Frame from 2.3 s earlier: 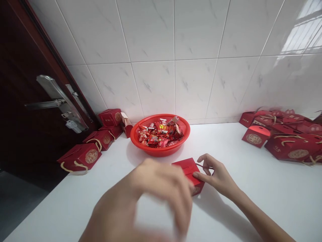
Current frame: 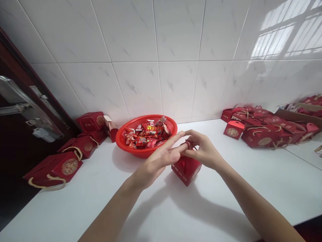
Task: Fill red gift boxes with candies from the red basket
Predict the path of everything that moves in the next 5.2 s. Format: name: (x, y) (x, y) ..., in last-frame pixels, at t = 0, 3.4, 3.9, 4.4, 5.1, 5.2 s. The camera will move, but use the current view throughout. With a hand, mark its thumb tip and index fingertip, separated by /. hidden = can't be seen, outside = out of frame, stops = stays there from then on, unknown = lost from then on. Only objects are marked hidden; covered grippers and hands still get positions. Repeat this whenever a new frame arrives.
red gift box with red cord handles: (186, 167) hidden (282, 152) stops
red gift box with red cord handles: (91, 122) hidden (170, 155) (179, 166) (173, 170) (172, 170)

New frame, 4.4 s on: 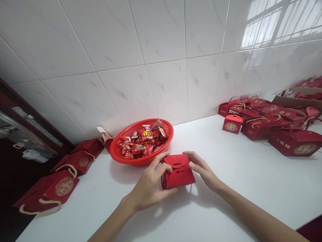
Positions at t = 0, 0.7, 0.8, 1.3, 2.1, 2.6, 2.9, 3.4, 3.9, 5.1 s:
red gift box with red cord handles: (178, 171) (172, 177) (171, 177) (169, 178) (167, 179) (166, 179) (166, 181) (166, 176) (165, 178) (158, 182)
left hand: (174, 188)/(171, 175) (171, 193)/(167, 150) (171, 193)/(166, 151) (169, 198)/(164, 152) (157, 174)/(167, 159) (161, 165)/(161, 165) (154, 166)/(150, 170) (152, 176)/(160, 156) (150, 179)/(159, 156) (141, 189)/(151, 164)
right hand: (188, 162)/(181, 156) (171, 172)/(169, 168) (168, 174)/(169, 171) (172, 195)/(167, 196) (169, 196)/(165, 203) (167, 197)/(160, 188) (168, 198)/(160, 182) (170, 184)/(173, 161) (170, 183)/(174, 156) (166, 185)/(169, 160)

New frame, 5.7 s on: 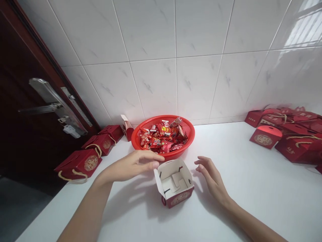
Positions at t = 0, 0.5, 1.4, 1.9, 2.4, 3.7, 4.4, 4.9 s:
red and white candy packet: hidden hidden (199, 144) (211, 163) (224, 156) hidden (207, 164) (205, 166)
right hand: (201, 165)/(197, 160) (193, 169)/(190, 169) (203, 162)/(197, 160) (208, 167)/(201, 169) (220, 162)/(208, 161) unknown

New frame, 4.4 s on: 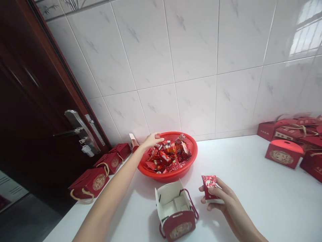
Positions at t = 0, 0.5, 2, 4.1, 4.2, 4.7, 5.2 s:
red and white candy packet: (210, 187) (208, 189) (208, 191) (216, 183) stops
left hand: (165, 138)/(164, 135) (162, 158)/(161, 153) (167, 153)/(166, 151) unknown
right hand: (207, 184)/(203, 185) (204, 186)/(202, 189) (204, 189)/(202, 189) (210, 185)/(204, 177) (210, 185)/(204, 178) (208, 186)/(204, 181) (207, 188)/(205, 183)

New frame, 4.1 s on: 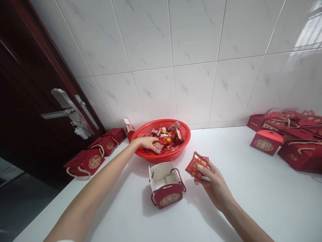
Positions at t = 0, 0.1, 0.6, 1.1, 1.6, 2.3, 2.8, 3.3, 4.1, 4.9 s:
right hand: (197, 164)/(193, 159) (197, 164)/(193, 160) (195, 165)/(193, 161) (195, 166)/(193, 163) (194, 167)/(193, 164) (194, 167)/(192, 165) (193, 168)/(192, 166) stops

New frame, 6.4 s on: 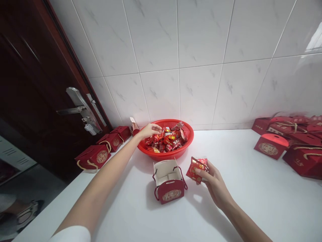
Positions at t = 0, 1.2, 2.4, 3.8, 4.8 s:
left hand: (163, 134)/(162, 131) (159, 154)/(164, 154) (166, 141)/(164, 135) (163, 155)/(160, 152) (183, 140)/(184, 141)
right hand: (195, 168)/(195, 167) (195, 168)/(196, 168) (195, 167)/(193, 161) (193, 168)/(194, 165) (196, 165)/(194, 160)

